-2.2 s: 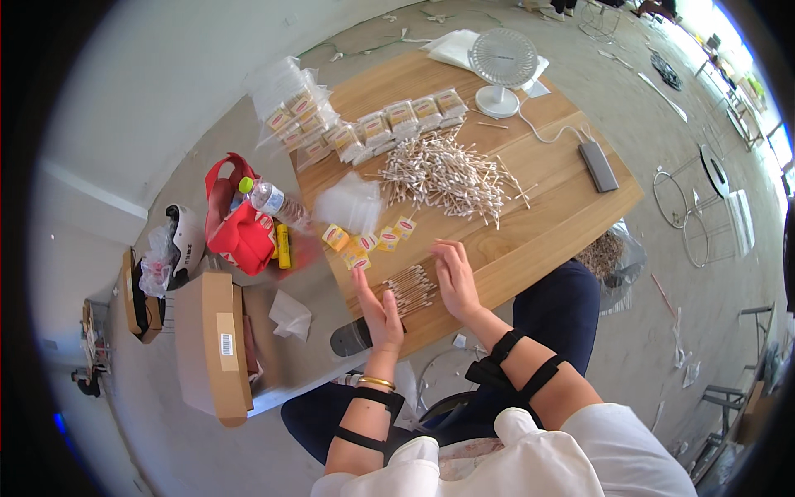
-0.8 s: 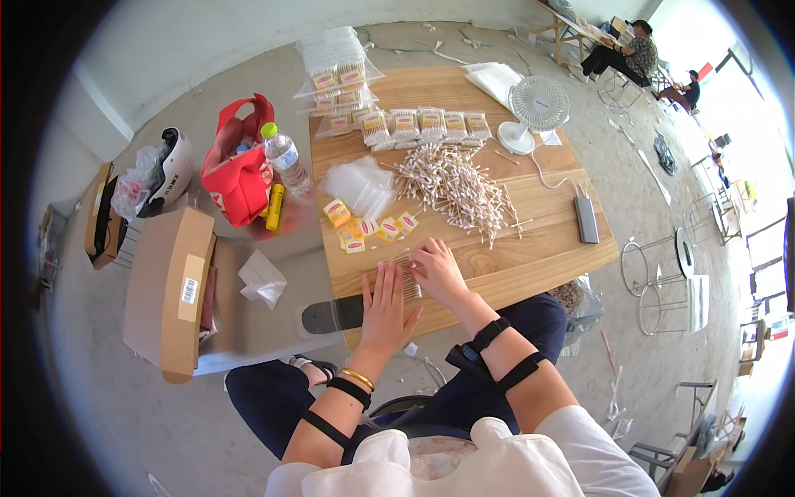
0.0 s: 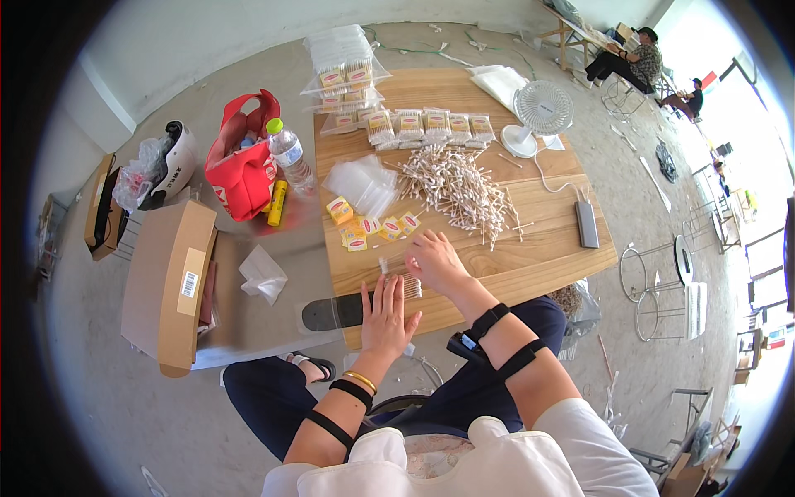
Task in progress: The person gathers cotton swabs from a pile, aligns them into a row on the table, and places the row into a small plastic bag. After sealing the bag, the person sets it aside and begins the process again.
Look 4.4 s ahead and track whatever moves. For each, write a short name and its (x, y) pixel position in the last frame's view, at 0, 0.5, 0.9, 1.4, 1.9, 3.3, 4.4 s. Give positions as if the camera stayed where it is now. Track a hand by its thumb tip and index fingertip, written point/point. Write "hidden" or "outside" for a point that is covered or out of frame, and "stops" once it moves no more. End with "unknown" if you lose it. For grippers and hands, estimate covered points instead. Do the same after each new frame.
small bunch of cotton swabs: (397, 262) (404, 237) stops
left hand: (419, 313)/(397, 278) (404, 310)/(372, 274) (406, 308)/(370, 275) (390, 334)/(380, 303) (390, 333)/(379, 298) (394, 311)/(376, 285) unknown
right hand: (413, 261)/(413, 258) (412, 310)/(417, 263) (397, 308)/(405, 268) (392, 309)/(403, 266) unknown

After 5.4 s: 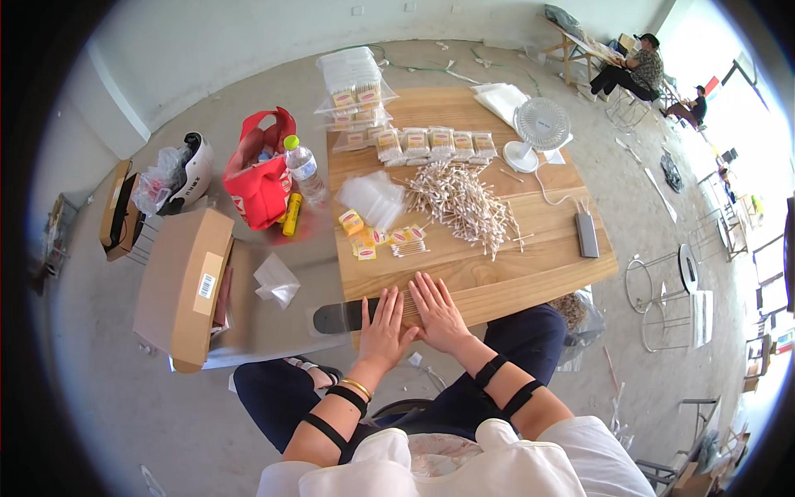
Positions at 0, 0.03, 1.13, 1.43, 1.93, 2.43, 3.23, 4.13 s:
row of cotton swabs: (407, 308) (407, 308) hidden hidden (395, 307) (398, 307) (396, 315) (362, 315)
yellow paper label: (366, 252) (366, 252) (356, 269) (352, 269) (366, 288) (380, 295) (397, 305) (358, 313)
left hand: (416, 329)/(395, 292) (416, 329)/(394, 292) (353, 276)/(335, 280) (347, 274)/(344, 278) (367, 295)/(372, 298) (371, 300)/(371, 284) (402, 331)/(392, 297) (345, 317)/(338, 316)

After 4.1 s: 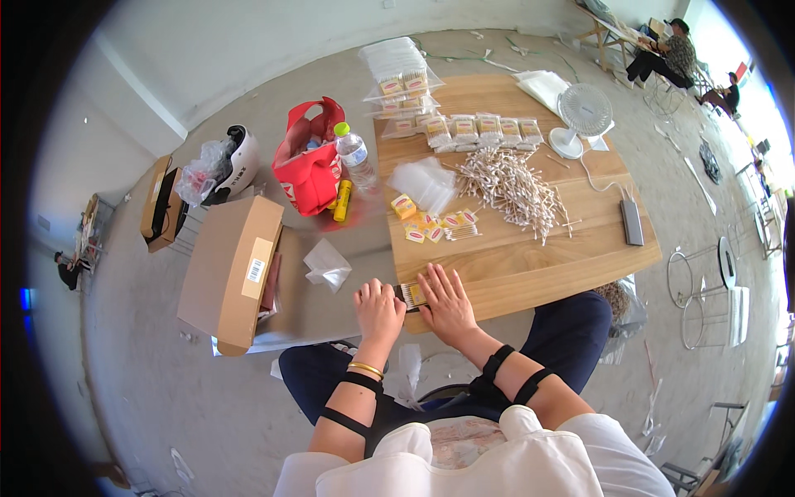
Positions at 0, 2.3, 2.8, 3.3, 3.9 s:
row of cotton swabs: (416, 296) (390, 300) stops
yellow paper label: (411, 294) (391, 298) stops
right hand: (420, 308)/(422, 273) (575, 302)/(586, 286) (572, 305)/(583, 290) (570, 307)/(581, 291) (521, 265)/(523, 264)

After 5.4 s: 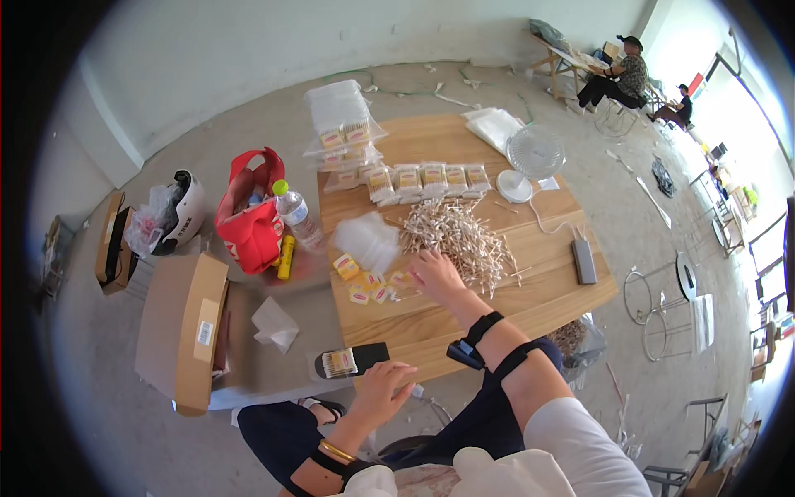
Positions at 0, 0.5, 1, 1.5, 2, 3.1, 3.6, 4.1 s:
small bunch of cotton swabs: (405, 291) (408, 304) (411, 322) (411, 338) (411, 339) stops
left hand: (412, 387)/(414, 372) (412, 354)/(409, 331) (423, 355)/(408, 318) (422, 371)/(408, 333) (420, 370)/(410, 334) (423, 375)/(415, 340) (422, 358)/(411, 322) (420, 361)/(405, 323)
right hand: (411, 276)/(410, 271) (412, 301)/(411, 295) (446, 308)/(446, 299) (477, 282)/(481, 269) (452, 311)/(459, 307) (426, 311)/(423, 304) (468, 301)/(471, 296) (437, 317)/(433, 311)

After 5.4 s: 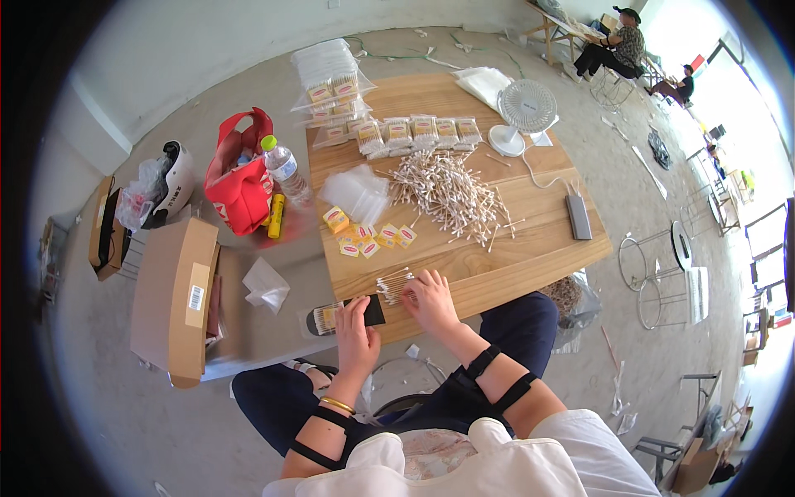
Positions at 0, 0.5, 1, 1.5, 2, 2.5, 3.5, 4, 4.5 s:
left hand: (369, 330)/(366, 299) (377, 315)/(365, 287) (414, 311)/(399, 276) (412, 317)/(395, 280) (410, 317)/(395, 282) (409, 321)/(394, 284) (405, 342)/(382, 311) (402, 336)/(382, 309) (402, 332)/(382, 306)
right hand: (407, 298)/(408, 294) (421, 306)/(421, 301) (434, 294)/(433, 280) (411, 275)/(411, 273) (412, 278)/(414, 277) (438, 289)/(439, 260) (398, 312)/(407, 273) unknown

